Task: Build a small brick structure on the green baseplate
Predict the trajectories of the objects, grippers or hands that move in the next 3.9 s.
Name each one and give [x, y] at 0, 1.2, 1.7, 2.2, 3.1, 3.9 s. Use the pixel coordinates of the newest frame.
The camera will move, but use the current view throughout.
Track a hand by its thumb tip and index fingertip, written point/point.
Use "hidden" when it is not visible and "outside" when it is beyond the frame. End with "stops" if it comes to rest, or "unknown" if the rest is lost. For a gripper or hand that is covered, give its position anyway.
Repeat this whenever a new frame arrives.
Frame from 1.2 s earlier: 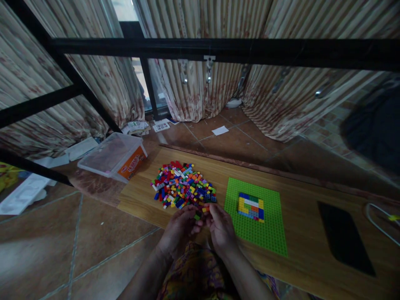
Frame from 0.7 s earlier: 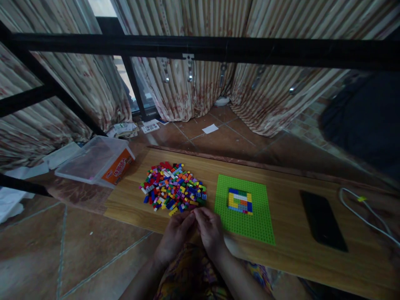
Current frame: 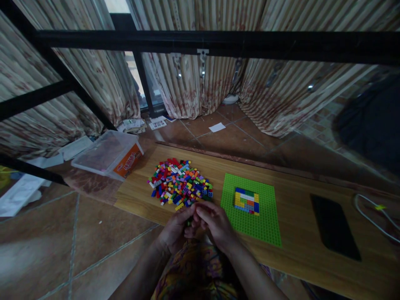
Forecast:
small red and yellow brick piece: [196, 218] [205, 216] hidden hidden [201, 224] [201, 207]
left hand: [196, 206]/[196, 219] [193, 208]/[199, 207] [194, 220]/[195, 197] [192, 226]/[196, 211] [188, 229]/[191, 218] [185, 224]/[191, 217]
right hand: [199, 208]/[194, 208] [206, 210]/[205, 211] [195, 213]/[194, 210] [196, 217]/[194, 224] [201, 212]/[199, 221] [200, 209]/[197, 205]

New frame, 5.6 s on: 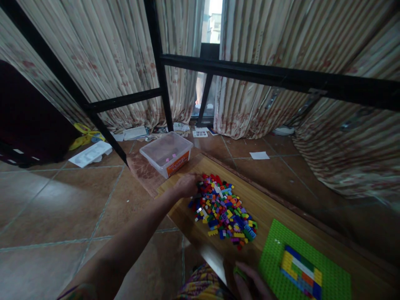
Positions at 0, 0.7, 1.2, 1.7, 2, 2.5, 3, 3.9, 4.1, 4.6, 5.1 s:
lime green brick: hidden hidden [245, 267] hidden hidden hidden hidden [229, 250] [230, 252] [237, 253] [286, 277]
long dark green brick: hidden hidden hidden [239, 262] [237, 265] [198, 227] hidden hidden hidden hidden hidden
gray brick: hidden hidden hidden hidden hidden hidden hidden hidden [198, 215] [211, 240] [230, 246]
left hand: [194, 187]/[203, 184] [196, 186]/[200, 184] [221, 222]/[227, 219] [242, 278]/[258, 259] [239, 280]/[252, 261] [206, 238]/[205, 222] [196, 198]/[196, 197] [200, 193]/[197, 202] [200, 210]/[199, 218] [213, 234]/[214, 242] [235, 244]/[235, 245]

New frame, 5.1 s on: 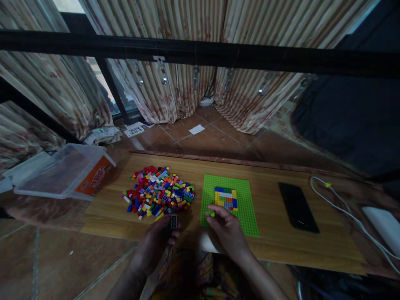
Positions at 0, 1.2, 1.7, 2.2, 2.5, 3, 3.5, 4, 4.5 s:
lime green brick: [212, 214] [185, 219] [185, 219] [185, 219] [185, 219] [185, 219] hidden hidden hidden
long red brick: hidden hidden hidden [153, 168] [176, 185] [224, 218] [225, 191] [221, 187] [220, 188]
left hand: [172, 219]/[176, 218] [177, 221]/[182, 210] [176, 224]/[180, 212] [174, 225]/[179, 215] [174, 221]/[173, 208] [218, 219]/[222, 216] [218, 190]/[221, 189] [216, 183]/[219, 185] [216, 184]/[219, 188]
right hand: [208, 219]/[206, 210] [154, 169]/[152, 170] [144, 172]/[146, 172] [145, 160]/[143, 160] [178, 178]/[176, 177] [232, 216]/[228, 213] [234, 192]/[228, 192] [229, 188]/[224, 188] [228, 189]/[223, 189]

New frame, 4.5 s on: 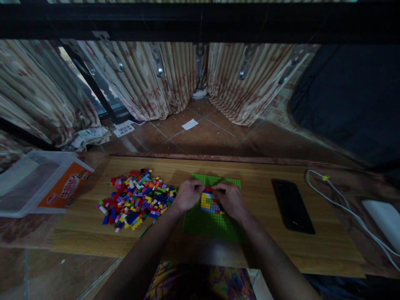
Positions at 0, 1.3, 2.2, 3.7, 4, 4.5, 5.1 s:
red brick: hidden hidden hidden hidden hidden [170, 226] [215, 217]
left hand: [202, 187]/[206, 191] [207, 190]/[211, 191] [174, 251]/[182, 240] [121, 197]/[119, 194] [115, 197]/[118, 196] [161, 233]/[168, 231] [213, 238]/[217, 224]
right hand: [215, 191]/[210, 191] [229, 222]/[228, 209] [229, 224]/[230, 210] [153, 220]/[150, 220] [166, 222]/[162, 221] [173, 231]/[170, 226] [216, 223]/[211, 219]

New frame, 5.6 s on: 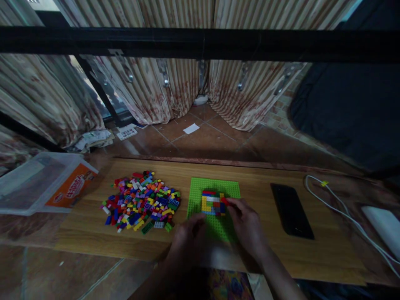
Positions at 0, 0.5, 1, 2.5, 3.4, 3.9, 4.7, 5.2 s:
red brick: [224, 201] [207, 200] [204, 200] [179, 208] stops
long white brick: hidden hidden hidden [140, 188] [191, 221] [220, 214] [219, 213] [222, 212]
left hand: [204, 226]/[207, 219] [197, 210]/[198, 197] [198, 209]/[198, 193] [135, 191]/[140, 189] [194, 218]/[190, 211] [219, 218]/[219, 224] [213, 213]/[214, 220] [222, 223]/[224, 230]
right hand: [230, 206]/[225, 201] [208, 205]/[208, 200] [204, 204]/[206, 199] [180, 222]/[179, 219] [197, 231]/[193, 222] [223, 215]/[221, 210] [220, 215]/[220, 211] [222, 212]/[222, 207]

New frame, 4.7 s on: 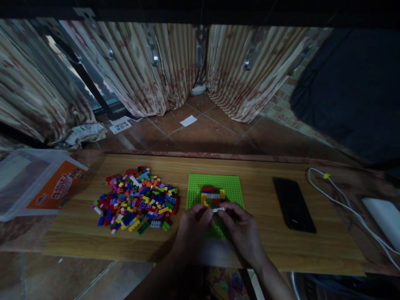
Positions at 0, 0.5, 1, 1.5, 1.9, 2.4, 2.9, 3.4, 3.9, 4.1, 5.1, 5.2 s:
long white brick: [218, 210] [222, 209] [224, 196] [222, 195] [224, 191] [186, 198] [183, 200] [181, 203] [178, 205] stops
small green brick: hidden hidden hidden hidden hidden hidden [169, 207] [167, 205] [175, 220] [186, 224] [170, 221] [165, 217]
left hand: [212, 210]/[213, 217] [222, 220]/[224, 227] [217, 219]/[220, 222] [206, 217]/[207, 207] [204, 217]/[207, 207] [204, 233]/[209, 218] [170, 243]/[179, 236] [172, 242]/[180, 236] [169, 231]/[174, 222] [182, 227]/[185, 222] [148, 248]/[152, 240] [140, 247]/[144, 238]
right hand: [220, 212]/[219, 207] [222, 210]/[222, 204] [225, 193]/[223, 190] [222, 191]/[221, 188] [226, 193]/[222, 186] [191, 201]/[186, 194] [173, 210]/[169, 206] [172, 207]/[169, 207] [182, 225]/[179, 222] [193, 230]/[189, 229] [173, 223]/[172, 217] [168, 219]/[167, 213]

